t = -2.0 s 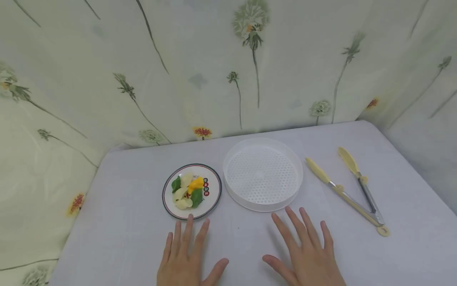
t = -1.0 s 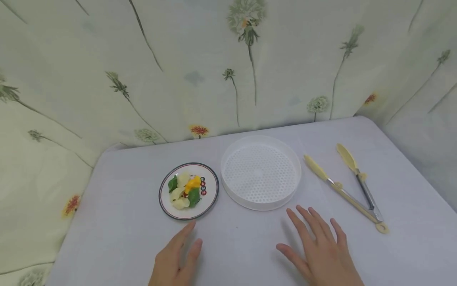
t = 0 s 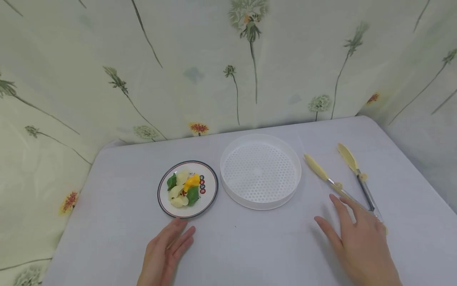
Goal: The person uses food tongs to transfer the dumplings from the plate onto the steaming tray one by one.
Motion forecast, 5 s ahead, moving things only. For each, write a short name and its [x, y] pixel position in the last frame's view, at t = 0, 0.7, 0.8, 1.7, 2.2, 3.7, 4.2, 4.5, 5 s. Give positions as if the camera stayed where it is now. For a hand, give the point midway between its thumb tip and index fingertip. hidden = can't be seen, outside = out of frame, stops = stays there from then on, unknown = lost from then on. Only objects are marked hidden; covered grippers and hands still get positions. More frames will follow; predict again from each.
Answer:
yellow-tipped metal tongs: [349, 183] [349, 183] [349, 183] [349, 182] [354, 179] [294, 187] [273, 197] [263, 202] [237, 206]
right hand: [328, 204] [358, 195] [358, 194] [356, 194] [365, 183] [306, 193] [285, 202] [274, 205] [250, 209]

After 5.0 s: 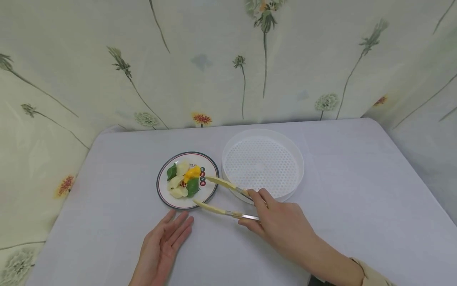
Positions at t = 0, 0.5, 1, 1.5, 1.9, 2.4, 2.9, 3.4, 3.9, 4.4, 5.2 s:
yellow-tipped metal tongs: [241, 203] [228, 199] [226, 197] [233, 196] [240, 188] [265, 175] [265, 178] [268, 177] [258, 183] [232, 200] [213, 200]
green dumpling: [193, 187] [193, 187] [193, 187] [197, 184] [204, 173] [231, 158] [234, 165] stops
right hand: [252, 206] [241, 201] [237, 199] [244, 199] [252, 192] [276, 180] [276, 184] [279, 183] [269, 188] [244, 203] [225, 201]

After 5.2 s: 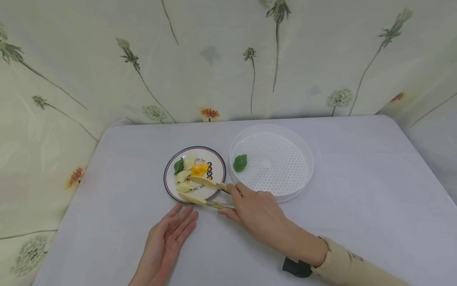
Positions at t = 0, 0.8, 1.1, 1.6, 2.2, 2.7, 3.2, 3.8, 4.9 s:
yellow-tipped metal tongs: [220, 196] [219, 194] [224, 194] [247, 183] [266, 171] [276, 162] [276, 162] [276, 163] [264, 169]
white dumpling: [186, 187] [187, 185] [191, 185] [210, 167] [232, 154] [247, 146] stops
right hand: [232, 198] [232, 197] [237, 196] [257, 188] [276, 176] [287, 168] [287, 169] [288, 169] [275, 174]

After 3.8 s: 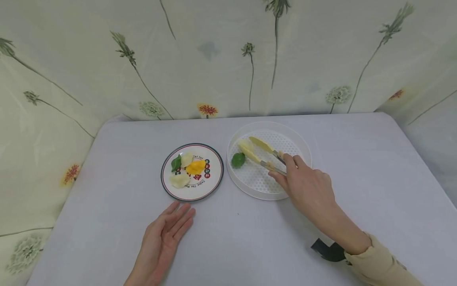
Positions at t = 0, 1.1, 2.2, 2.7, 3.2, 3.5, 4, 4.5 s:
yellow-tipped metal tongs: [274, 160] [262, 166] [230, 175] [224, 174] [223, 176] [225, 175] [248, 165] [267, 159]
yellow dumpling: [196, 167] [196, 167] [196, 167] [196, 167] [196, 168] [198, 165] [215, 151] [237, 146]
right hand: [286, 167] [273, 172] [242, 180] [237, 177] [236, 179] [239, 178] [258, 169] [278, 165]

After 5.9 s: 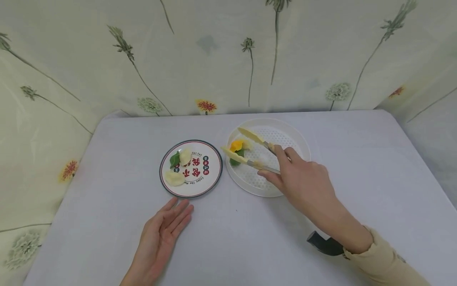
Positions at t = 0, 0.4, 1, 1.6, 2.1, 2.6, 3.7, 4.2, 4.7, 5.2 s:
yellow-tipped metal tongs: [265, 156] [244, 169] [224, 181] [208, 186] [207, 186] [207, 186] [223, 177] [247, 167] [271, 165] [283, 169]
white dumpling: [175, 179] [175, 179] [175, 179] [175, 179] [175, 179] [175, 178] [187, 166] [211, 153] [235, 147] [249, 150]
right hand: [275, 162] [256, 173] [237, 185] [221, 187] [220, 187] [220, 188] [235, 181] [259, 173] [279, 170] [293, 176]

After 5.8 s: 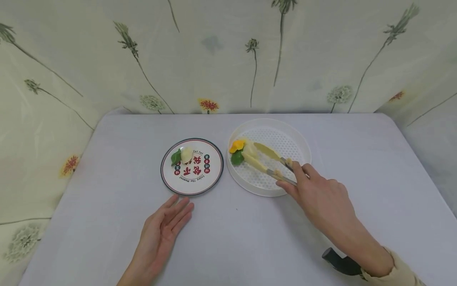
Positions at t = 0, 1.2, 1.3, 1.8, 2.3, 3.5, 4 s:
yellow-tipped metal tongs: [283, 169] [239, 173] [236, 172] [221, 168] [217, 164] [220, 160] [239, 152]
white dumpling: [186, 155] [186, 155] [186, 155] [186, 155] [186, 155] [189, 152] [208, 139]
right hand: [292, 175] [251, 177] [247, 177] [233, 170] [229, 166] [231, 164] [251, 159]

